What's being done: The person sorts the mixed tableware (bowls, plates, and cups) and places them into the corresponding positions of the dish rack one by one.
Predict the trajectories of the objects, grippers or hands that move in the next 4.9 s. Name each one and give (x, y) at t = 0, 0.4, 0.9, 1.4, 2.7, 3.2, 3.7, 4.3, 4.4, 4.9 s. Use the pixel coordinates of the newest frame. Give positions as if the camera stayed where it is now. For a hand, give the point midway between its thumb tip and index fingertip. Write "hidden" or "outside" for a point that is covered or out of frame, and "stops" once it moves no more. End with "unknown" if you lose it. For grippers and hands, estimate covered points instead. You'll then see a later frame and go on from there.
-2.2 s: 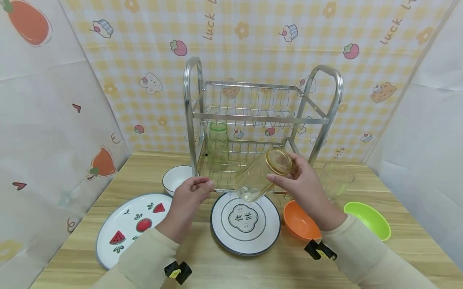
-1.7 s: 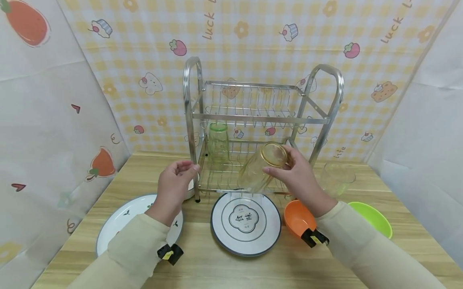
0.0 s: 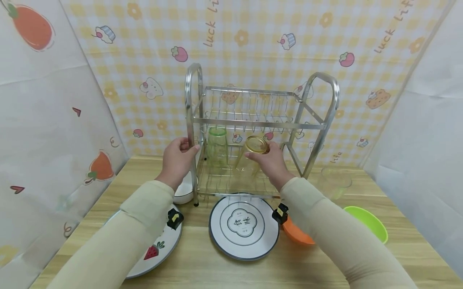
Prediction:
amber transparent cup: (250, 158) (248, 156) (247, 151) (244, 149) stops
left hand: (191, 143) (195, 146) (196, 148) (196, 150) stops
right hand: (251, 148) (249, 145) (246, 139) (242, 137) (242, 139) (247, 150) stops

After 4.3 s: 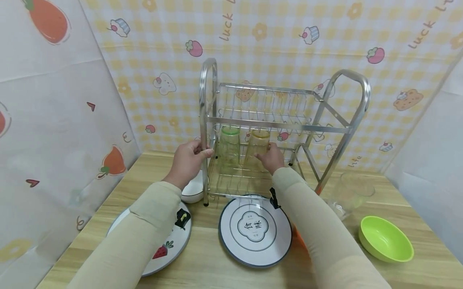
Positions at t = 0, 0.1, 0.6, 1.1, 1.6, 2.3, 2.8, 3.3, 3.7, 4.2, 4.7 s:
left hand: (209, 151) (209, 151) (209, 151) (209, 152) (209, 152) (209, 152) (209, 151) (207, 152) (200, 154) (199, 159) (203, 171)
right hand: (260, 148) (260, 148) (260, 147) (260, 147) (261, 147) (266, 147) (265, 149) (266, 155) (266, 160) (271, 166) (279, 173)

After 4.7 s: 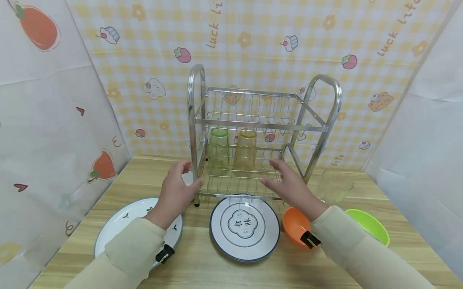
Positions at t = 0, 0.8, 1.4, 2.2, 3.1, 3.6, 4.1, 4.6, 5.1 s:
left hand: (193, 171) (211, 187) (220, 196) (228, 203) (237, 211) (240, 214) stops
right hand: (264, 170) (281, 178) (298, 182) (321, 181) (345, 175) (348, 174) (347, 176) (344, 181) (345, 187)

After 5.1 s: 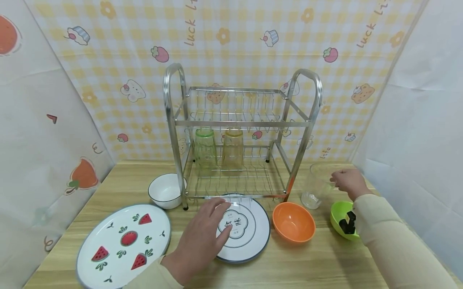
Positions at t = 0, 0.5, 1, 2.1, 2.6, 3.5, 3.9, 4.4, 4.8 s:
clear colorless cup: (318, 186) (320, 186) (326, 186) (324, 198) (305, 207) (265, 214) (259, 215) (250, 216) (244, 219)
left hand: (228, 217) (226, 217) (225, 217) (226, 213) (229, 205) (239, 193) (242, 201) (232, 206) (225, 206)
right hand: (332, 180) (335, 174) (339, 171) (329, 176) (309, 182) (270, 190) (261, 190) (253, 195) (246, 196)

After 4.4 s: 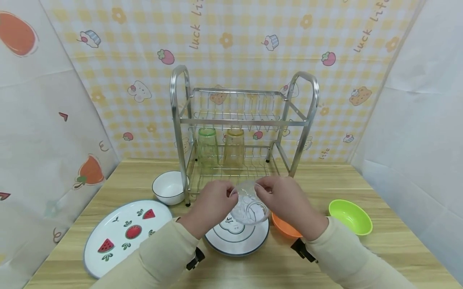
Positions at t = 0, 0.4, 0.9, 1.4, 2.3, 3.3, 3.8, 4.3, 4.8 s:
clear colorless cup: (250, 203) (244, 206) (239, 207) (236, 205) (231, 201) (233, 196) stops
left hand: (233, 200) (226, 200) (223, 200) (217, 198) (207, 192) (204, 191) (208, 188) stops
right hand: (253, 190) (246, 191) (240, 188) (253, 181) (256, 183) (251, 184) (248, 184) (248, 182) (250, 179)

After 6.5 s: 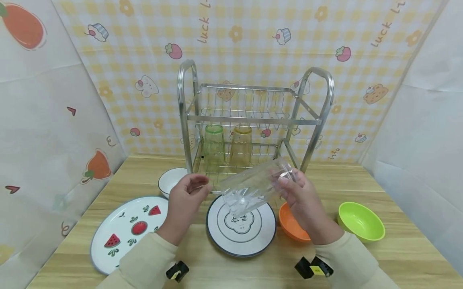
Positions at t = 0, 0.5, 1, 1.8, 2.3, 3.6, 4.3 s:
clear colorless cup: (257, 186) (267, 181) (271, 175) (272, 165) (271, 165) (271, 170) (270, 169)
left hand: (205, 183) (187, 166) (179, 156) (180, 149) (184, 145) (191, 144) (191, 146)
right hand: (278, 173) (284, 167) (287, 161) (278, 154) (274, 153) (272, 159) (270, 158)

